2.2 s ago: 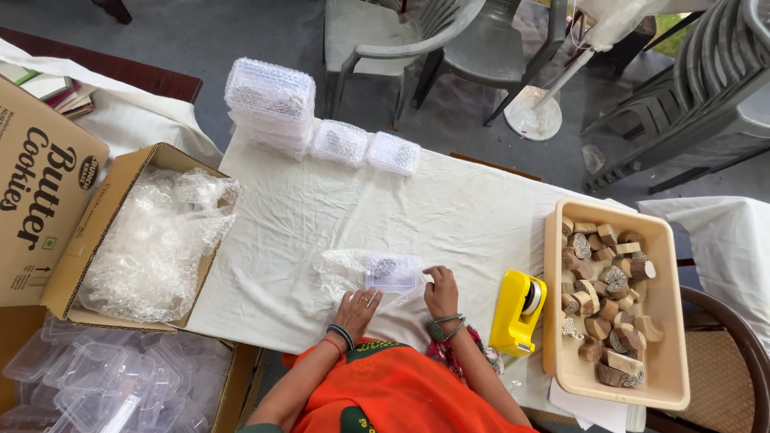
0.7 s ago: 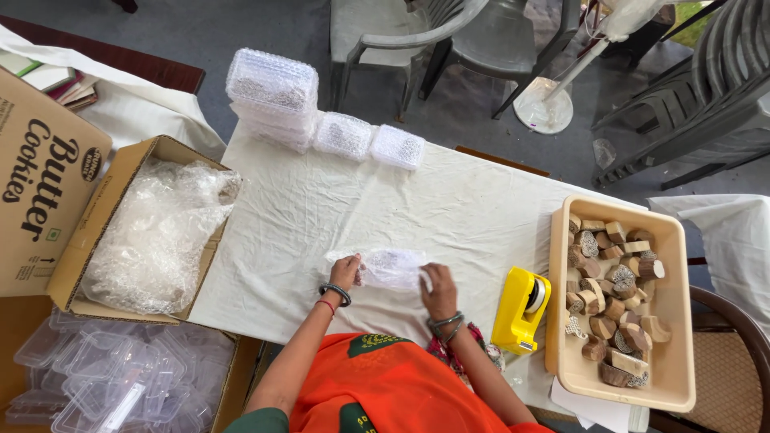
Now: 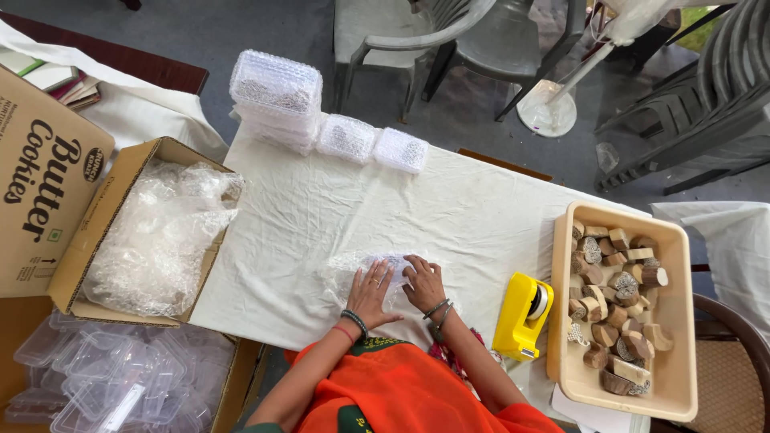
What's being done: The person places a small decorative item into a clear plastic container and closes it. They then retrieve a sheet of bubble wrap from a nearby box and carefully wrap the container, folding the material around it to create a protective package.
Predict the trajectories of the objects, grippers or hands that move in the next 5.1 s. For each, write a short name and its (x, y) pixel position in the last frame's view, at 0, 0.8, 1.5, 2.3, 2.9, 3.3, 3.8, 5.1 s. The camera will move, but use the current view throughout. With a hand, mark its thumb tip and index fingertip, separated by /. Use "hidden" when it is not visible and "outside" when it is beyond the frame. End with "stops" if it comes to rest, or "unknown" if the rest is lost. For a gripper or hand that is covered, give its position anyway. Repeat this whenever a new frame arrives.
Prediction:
clear plastic container with decorative item: (390, 269) (401, 273) (400, 279) (390, 283) (385, 271) (386, 272) (394, 260) (410, 239)
bubble wrap sheet: (375, 279) (387, 283) (388, 287) (393, 288) (392, 283) (394, 281) (402, 269) (411, 244)
left hand: (402, 316)/(393, 265) (409, 287)/(403, 275) (401, 294)/(416, 278) (394, 288)/(406, 269) (388, 296)/(395, 281) (381, 286)/(400, 273) (387, 271)/(392, 258) (399, 272)/(403, 238)
right hand: (405, 285)/(404, 273) (431, 279)/(445, 260) (435, 285)/(454, 274) (454, 285)/(451, 283) (410, 280)/(398, 269) (414, 287)/(404, 283) (410, 298)/(406, 289) (422, 252)/(426, 247)

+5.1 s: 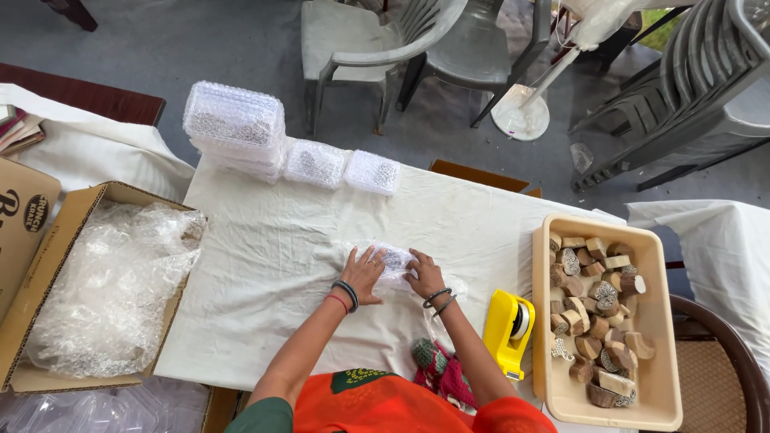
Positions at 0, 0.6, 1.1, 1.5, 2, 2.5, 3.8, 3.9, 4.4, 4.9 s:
left hand: (380, 301)/(381, 264) (375, 306)/(378, 262) (352, 254)/(348, 267) (398, 326)/(410, 314) (385, 283)/(383, 256) (393, 286)/(394, 262) (383, 264)/(379, 260) (377, 260)/(376, 255) (364, 255)/(358, 255) (382, 270)/(379, 243)
right hand: (403, 275)/(407, 269) (403, 269)/(408, 267) (399, 269)/(406, 269) (403, 268)/(409, 269) (404, 268)/(411, 268) (440, 278)/(440, 277) (405, 271)/(408, 273) (406, 267)/(410, 271) (406, 263)/(414, 272) (408, 261)/(415, 275)

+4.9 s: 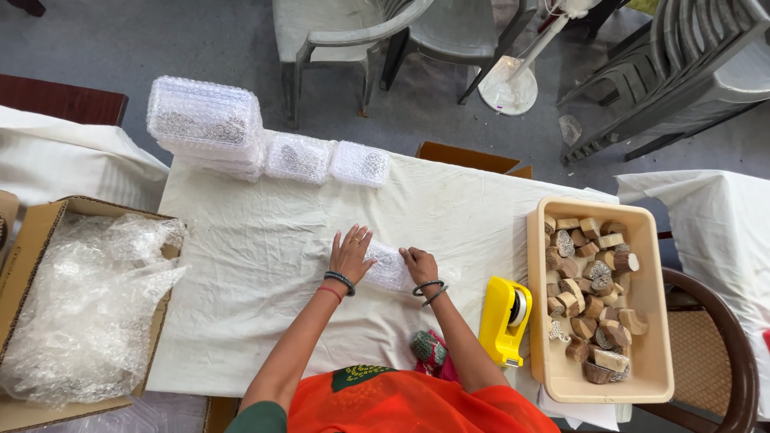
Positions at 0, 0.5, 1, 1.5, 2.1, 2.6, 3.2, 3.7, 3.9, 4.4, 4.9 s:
left hand: (376, 260)/(371, 232) (378, 244)/(371, 249) (373, 239)/(368, 245) (372, 240)/(372, 244) (373, 241)/(373, 244) (365, 244)/(373, 245) (373, 263)/(372, 254) (372, 255)/(370, 251) (371, 251)/(369, 249) (367, 252)/(367, 249) (353, 255)/(354, 250)
right hand: (401, 248)/(409, 261) (400, 276)/(401, 265) (394, 268)/(394, 253) (409, 265)/(397, 250) (406, 265)/(410, 247) (412, 261)/(408, 257) (408, 268)/(408, 251) (411, 260)/(410, 257) (411, 257)/(411, 255) (410, 259)/(409, 256) (406, 263)/(407, 248)

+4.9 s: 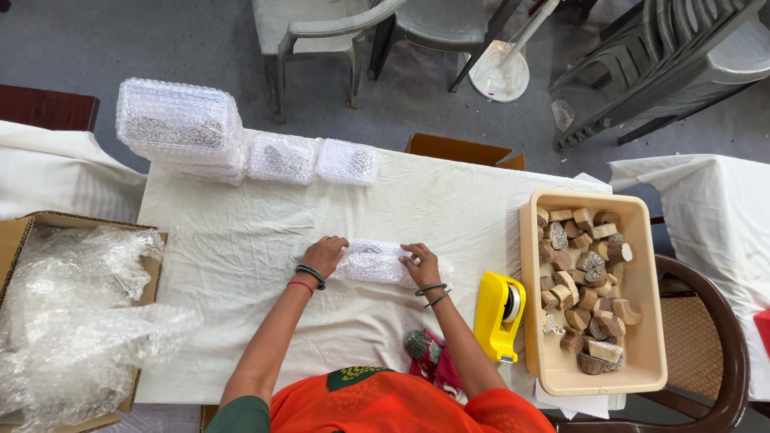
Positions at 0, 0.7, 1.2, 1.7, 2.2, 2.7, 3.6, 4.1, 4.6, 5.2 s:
strip of clear tape: hidden hidden hidden hidden hidden hidden (512, 323) (505, 347) (487, 336) (402, 257)
left hand: (345, 253)/(346, 248) (366, 255)/(366, 252) (353, 253)/(362, 241) (376, 286)/(374, 257) (383, 289)/(383, 258) (378, 289)/(380, 256) (376, 289)/(379, 256) (374, 288)/(378, 257) (374, 284)/(381, 256) (368, 278)/(385, 255)
right hand: (398, 259)/(399, 244) (399, 257)/(402, 253) (399, 256)/(405, 253) (403, 254)/(409, 252) (432, 258)/(433, 247) (523, 329)/(521, 323) (513, 330)/(512, 332) (505, 345)/(503, 352) (483, 335)/(483, 337) (403, 251)/(402, 254)

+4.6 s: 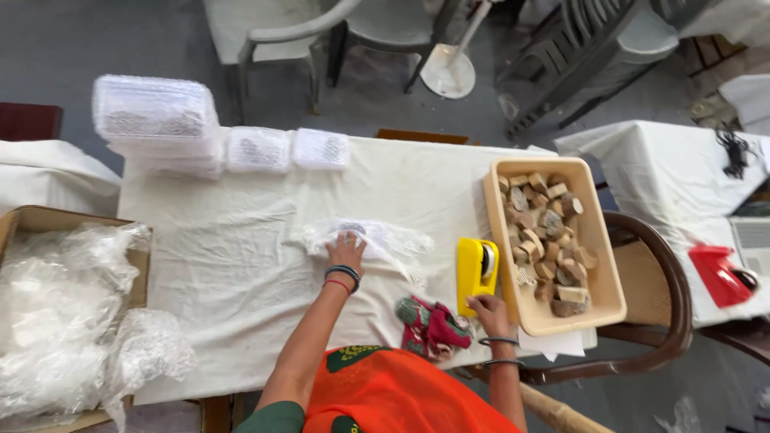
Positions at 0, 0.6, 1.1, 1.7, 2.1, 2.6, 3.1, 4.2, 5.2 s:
strip of clear tape: (473, 300) (383, 238) (374, 240) (369, 238) (368, 235) (366, 232) hidden hidden hidden
left hand: (360, 266)/(363, 239) (354, 260)/(367, 237) (361, 256)/(368, 237) (358, 261)/(368, 235) (359, 258)/(364, 235) (364, 260)/(370, 241) (357, 261)/(371, 240) (380, 271)/(390, 240) (375, 264)/(391, 237)
right hand: (469, 298)/(469, 301) (384, 232)/(383, 236) (378, 234)/(378, 236) (375, 234)/(375, 234) (373, 233)/(374, 231) (365, 231)/(370, 227) (398, 205)/(412, 206) (400, 233)/(406, 215) (392, 257)/(392, 244)

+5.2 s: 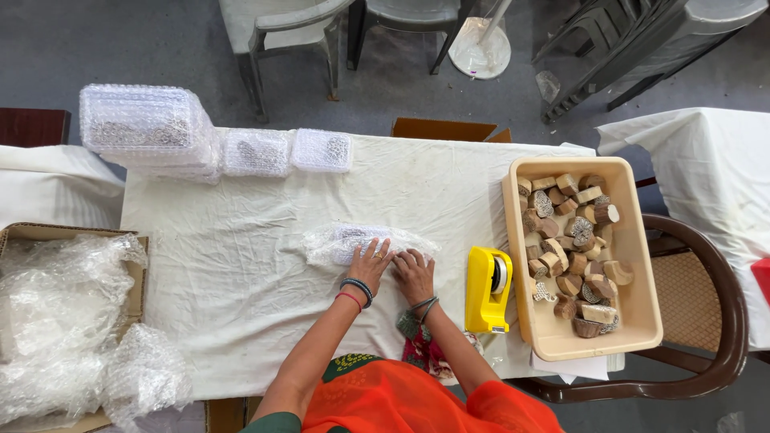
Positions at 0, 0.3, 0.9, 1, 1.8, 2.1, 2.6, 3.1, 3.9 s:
bubble wrap sheet: (363, 248) (360, 248) (358, 249) (358, 249) (355, 251) (348, 250) (352, 254) (341, 249) (340, 245)
left hand: (377, 275)/(394, 248) (381, 286)/(394, 253) (378, 282)/(393, 254) (377, 284)/(393, 255) (379, 279)/(383, 248) (364, 241)/(356, 229) (361, 246)/(356, 226) (368, 266)/(367, 244) (319, 271)/(319, 261)
right hand: (393, 270)/(394, 256) (397, 256)/(398, 252) (410, 255)/(428, 238) (411, 255)/(423, 245) (393, 250)/(393, 236) (364, 262)/(376, 240) (390, 256)/(383, 242) (367, 261)/(361, 238) (348, 258)/(343, 238)

